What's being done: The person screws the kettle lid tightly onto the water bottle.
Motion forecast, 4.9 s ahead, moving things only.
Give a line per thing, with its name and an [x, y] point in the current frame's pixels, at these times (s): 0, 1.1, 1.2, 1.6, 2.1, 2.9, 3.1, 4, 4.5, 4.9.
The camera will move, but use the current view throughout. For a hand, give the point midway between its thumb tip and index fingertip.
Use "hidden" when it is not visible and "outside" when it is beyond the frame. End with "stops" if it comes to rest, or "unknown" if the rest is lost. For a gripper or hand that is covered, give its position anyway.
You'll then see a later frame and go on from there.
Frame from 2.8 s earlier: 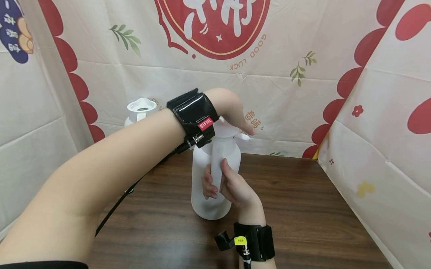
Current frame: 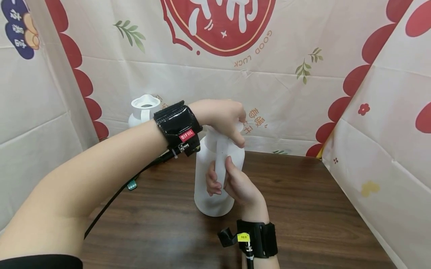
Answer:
tall white thermos jug: [219, 168] [218, 168] [218, 168] [218, 168] [218, 168] [219, 167] [219, 168] [245, 146] [260, 126] [258, 128]
white thermos lid: [226, 126] [228, 125] [228, 125] [225, 125] [225, 125] [224, 124] [225, 125] [258, 104] [275, 86] [269, 89]
left hand: [249, 136] [251, 134] [251, 132] [239, 114] [210, 131] [215, 171] [215, 171] [242, 150] [257, 130] [257, 131]
right hand: [229, 169] [230, 169] [230, 169] [228, 169] [224, 167] [221, 174] [221, 174] [255, 151] [272, 125] [273, 124]

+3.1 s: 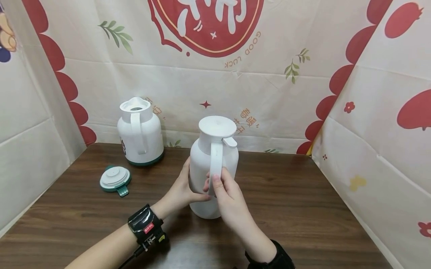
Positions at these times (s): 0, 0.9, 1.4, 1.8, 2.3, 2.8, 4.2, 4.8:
tall white thermos jug: [213, 170] [238, 147] [253, 126] [250, 128] [251, 132] [251, 136] stops
white thermos lid: [218, 126] [250, 105] [266, 86] [260, 90] [260, 96] [260, 101] stops
left hand: [209, 174] [236, 151] [249, 131] [249, 131] [250, 136] [250, 138] [222, 166] [184, 152]
right hand: [216, 176] [248, 152] [265, 125] [265, 125] [265, 129] [265, 132] [263, 141] [228, 162]

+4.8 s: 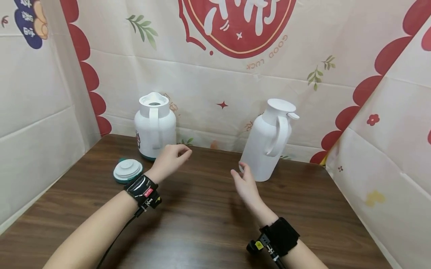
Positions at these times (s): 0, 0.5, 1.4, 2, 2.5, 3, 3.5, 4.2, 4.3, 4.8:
short white jug with green base: [156, 128] [156, 128] [156, 128] [157, 129] [164, 134] [170, 136] [183, 142] [197, 154] [200, 158] [211, 169]
left hand: [198, 151] [154, 125] [162, 130] [159, 131] [159, 135] [164, 138] [175, 145] [195, 165] [199, 168] [213, 184]
right hand: [242, 165] [213, 162] [206, 158] [207, 146] [207, 144] [206, 137] [205, 137] [223, 151] [226, 154] [237, 166]

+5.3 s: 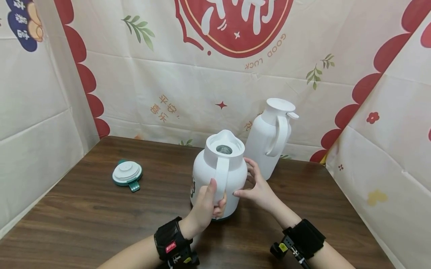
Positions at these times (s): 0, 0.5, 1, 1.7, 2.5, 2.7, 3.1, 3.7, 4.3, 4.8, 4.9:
left hand: [223, 194] [227, 199] [231, 200] [211, 189] [145, 160] [139, 161] [138, 164] [143, 167] [149, 165] [150, 168] [149, 169]
right hand: [245, 174] [249, 176] [251, 176] [251, 176] [227, 193] [232, 199] [234, 198] stops

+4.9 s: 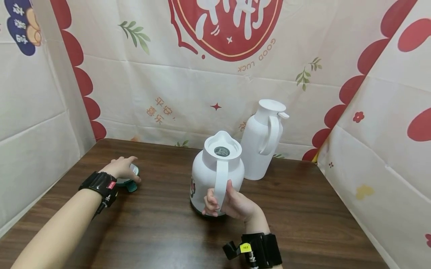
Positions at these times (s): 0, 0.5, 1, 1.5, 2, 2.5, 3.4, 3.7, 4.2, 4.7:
green and white lid: [129, 174] [128, 175] [128, 174] [128, 174] [129, 174] [145, 163] [181, 139] [190, 127] [203, 110] [215, 112]
left hand: [146, 170] [143, 171] [139, 168] [139, 167] [139, 164] [157, 152] [195, 131] [203, 118] [214, 101] [220, 106]

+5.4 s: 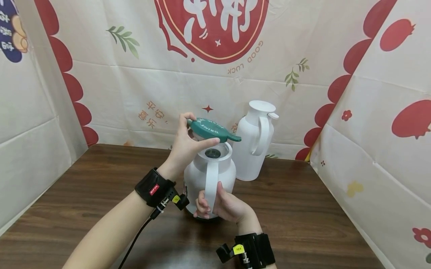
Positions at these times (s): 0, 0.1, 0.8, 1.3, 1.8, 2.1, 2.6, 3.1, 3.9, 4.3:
green and white lid: [209, 131] [210, 132] [214, 141] stops
left hand: [213, 130] [214, 132] [218, 143] [216, 145] [216, 146] [215, 146] [215, 146] [215, 146] [216, 136] [226, 133]

